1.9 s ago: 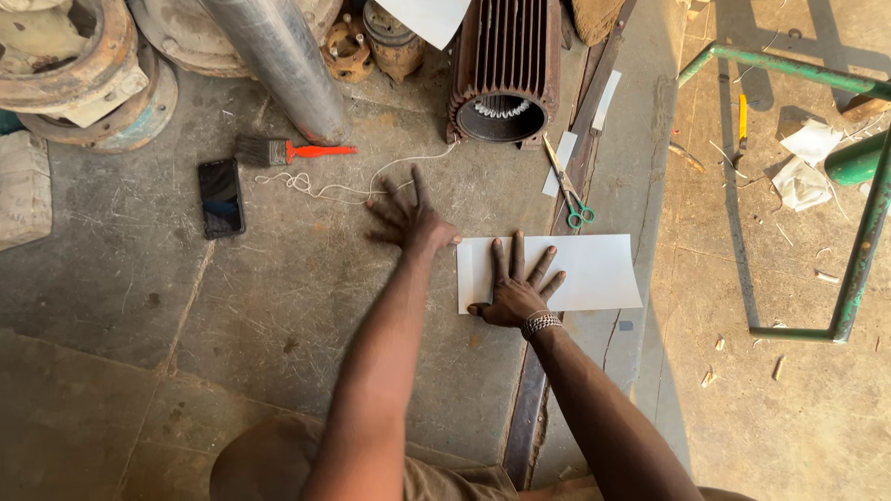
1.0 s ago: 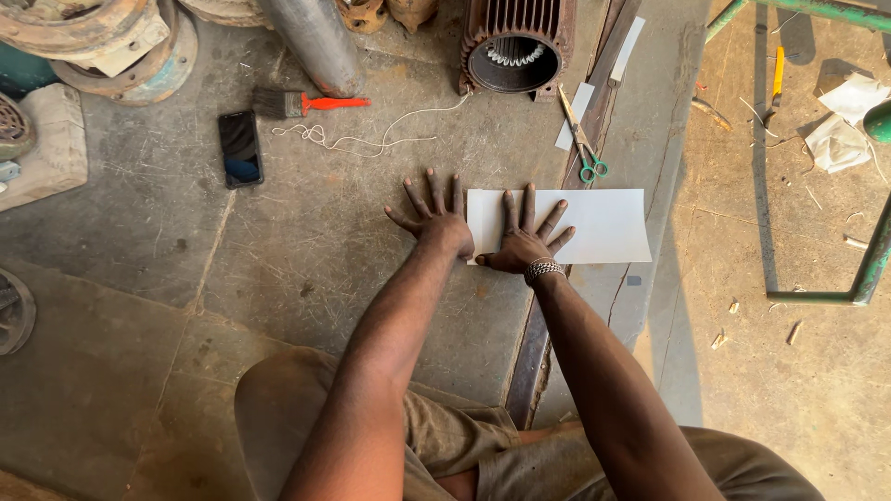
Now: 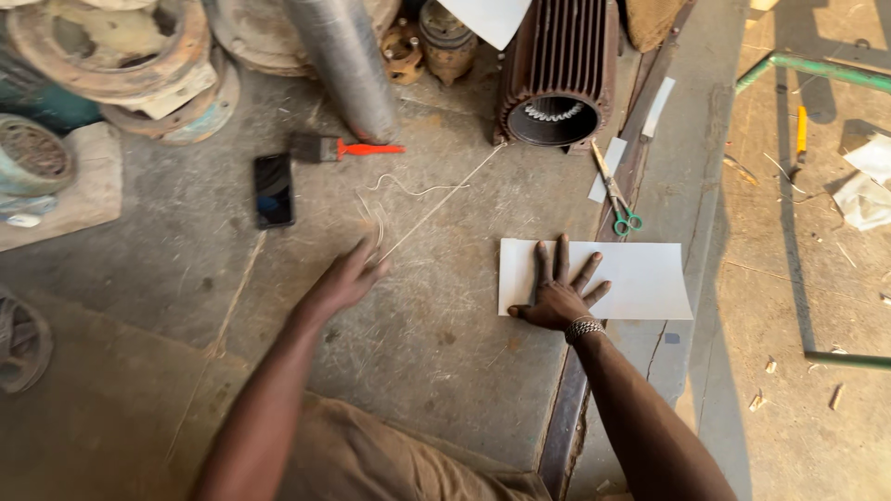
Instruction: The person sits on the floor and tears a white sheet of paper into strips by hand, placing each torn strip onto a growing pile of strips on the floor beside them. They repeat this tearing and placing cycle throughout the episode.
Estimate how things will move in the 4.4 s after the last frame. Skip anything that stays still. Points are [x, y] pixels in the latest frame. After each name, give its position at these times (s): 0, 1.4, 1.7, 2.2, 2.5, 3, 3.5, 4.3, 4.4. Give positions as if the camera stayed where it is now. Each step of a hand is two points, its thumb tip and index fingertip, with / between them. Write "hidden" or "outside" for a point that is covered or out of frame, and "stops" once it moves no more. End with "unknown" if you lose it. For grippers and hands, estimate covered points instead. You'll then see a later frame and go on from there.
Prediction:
white string: [387, 252] [521, 329] [495, 336] [504, 339] [504, 342] [505, 338] [501, 329] [333, 244] [333, 244]
left hand: [387, 264]/[376, 234] [539, 370]/[520, 315] [535, 368]/[496, 320] [538, 375]/[501, 321] [539, 378]/[502, 325] [519, 355]/[501, 320] [496, 322]/[487, 317] [394, 240]/[382, 192] [498, 312]/[492, 260]
right hand: [507, 317]/[543, 244] [511, 299]/[523, 263] [533, 286]/[528, 263] [509, 292]/[543, 249] [512, 297]/[515, 260] [505, 314]/[516, 252] [504, 325]/[514, 254] stops

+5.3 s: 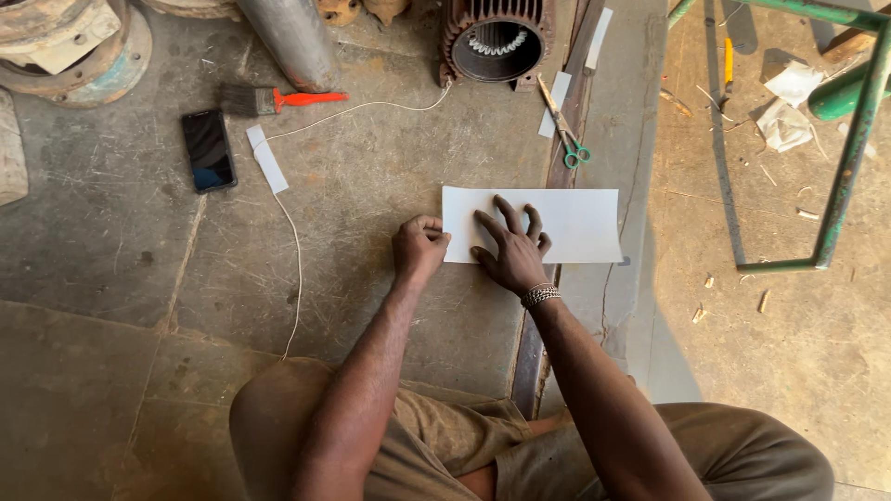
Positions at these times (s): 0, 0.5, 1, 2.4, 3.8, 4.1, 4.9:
white paper sheet: [532, 225] [542, 218] stops
left hand: [451, 232]/[444, 224] [466, 245]/[464, 208] [479, 245]/[478, 207] [470, 257]/[468, 225] [469, 257]/[466, 224] [469, 258]/[466, 222] [470, 254]/[470, 218]
right hand: [474, 255]/[478, 216] [473, 252]/[474, 207] [487, 257]/[482, 213] [470, 249]/[489, 190] stops

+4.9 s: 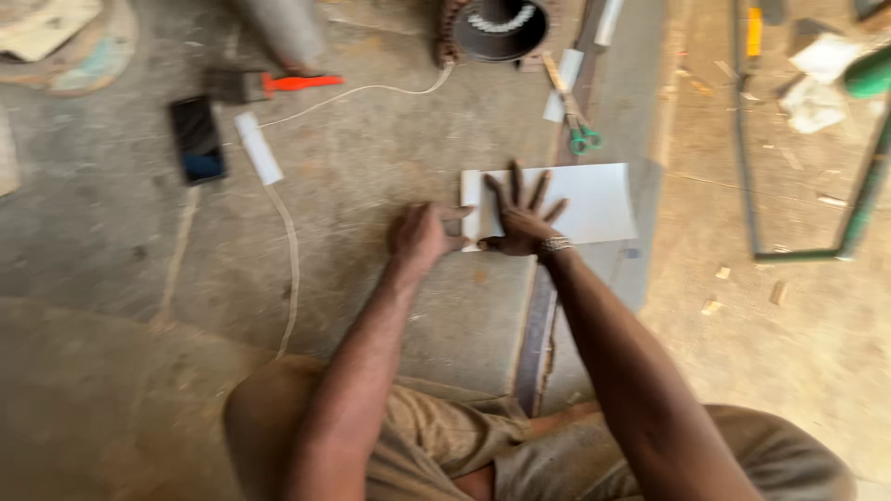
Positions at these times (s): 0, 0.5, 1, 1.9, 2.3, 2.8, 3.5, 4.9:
left hand: [471, 245]/[471, 207] [471, 247]/[468, 211] [472, 247]/[471, 210] [472, 247]/[469, 211] [478, 243]/[476, 208] [472, 247]/[467, 213] [473, 248]/[469, 213] [461, 234]/[389, 173]

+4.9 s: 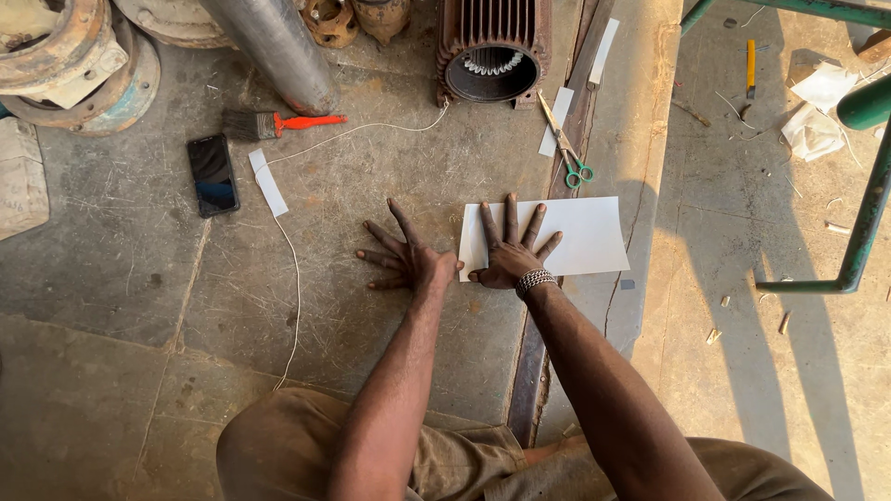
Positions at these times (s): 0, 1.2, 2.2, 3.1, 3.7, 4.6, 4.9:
white paper sheet: [544, 238] [543, 243] [543, 237] [549, 235] [536, 237] [560, 246] [560, 249]
white string: [274, 217] [274, 217] [274, 217] [260, 203] [485, 292] [477, 295] [469, 301]
left hand: [457, 262]/[386, 204] [461, 201]/[387, 139] [469, 275]/[433, 194] [248, 147]/[248, 143] [510, 349]/[479, 290] [512, 352]/[471, 310] [488, 330]/[460, 307]
right hand: [466, 287]/[485, 204] [471, 286]/[488, 209] [469, 278]/[487, 203] [476, 275]/[494, 201] [482, 251]/[480, 217] [476, 264]/[477, 224] [476, 282]/[479, 220]

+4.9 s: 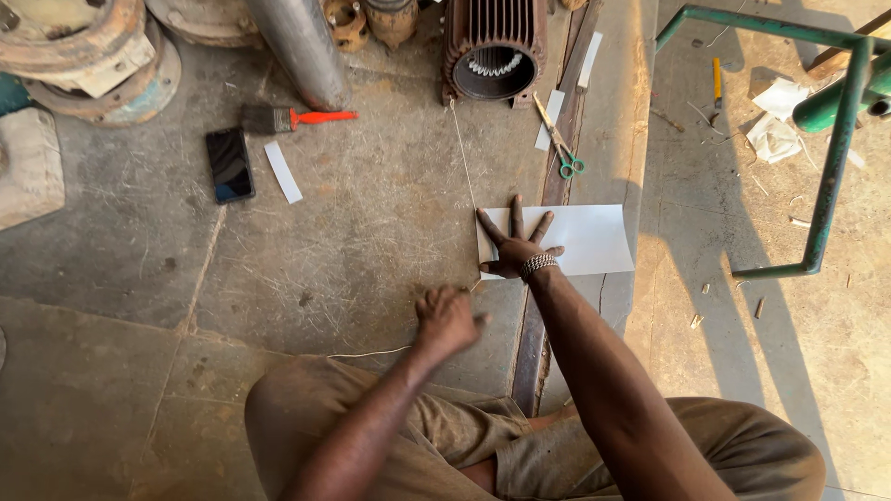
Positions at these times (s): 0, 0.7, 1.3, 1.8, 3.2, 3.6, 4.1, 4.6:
white paper sheet: [554, 241] [554, 245] [556, 243] [549, 240] [538, 230] stops
white string: [471, 289] [473, 212] [304, 192] stops
white paper strip: hidden hidden [486, 238] [308, 216] stops
left hand: [488, 317]/[461, 298] [446, 256]/[432, 252] [489, 318]/[489, 259] [465, 259]/[448, 232] [475, 258]/[475, 231] stops
right hand: [477, 273]/[478, 215] [483, 290]/[477, 219] [483, 287]/[485, 212] [491, 260]/[500, 202] [479, 263]/[495, 217] [479, 261]/[496, 204] [481, 269]/[494, 207] [480, 273]/[492, 207]

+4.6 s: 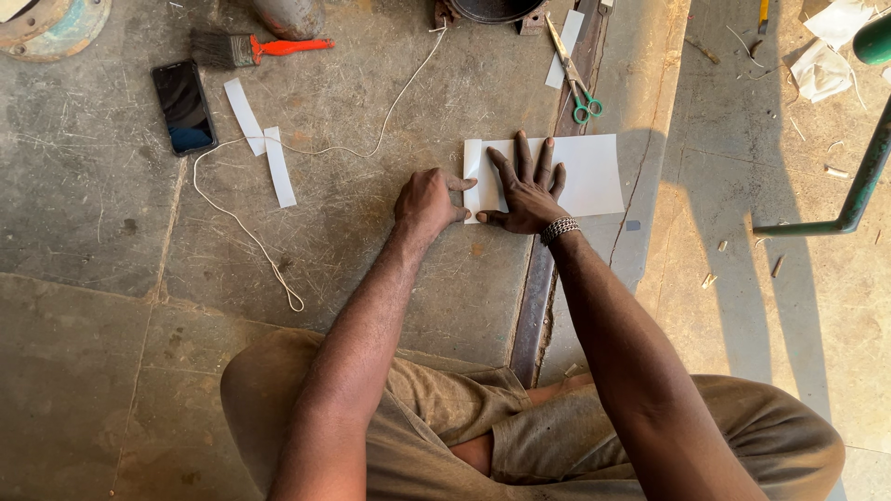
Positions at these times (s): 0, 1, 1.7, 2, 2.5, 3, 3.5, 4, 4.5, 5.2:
white string: [273, 139] [273, 139] [273, 139] [273, 139] [273, 139] [273, 139] [273, 139] [273, 139] [273, 139] [388, 200]
left hand: [469, 217]/[470, 185] [460, 219]/[395, 146] [462, 208]/[391, 135] [461, 195]/[387, 123] [462, 169]/[382, 97] [449, 141]/[376, 68] [454, 149]/[431, 55] [444, 199]/[434, 105] [437, 197]/[420, 116] [428, 205]/[390, 173]

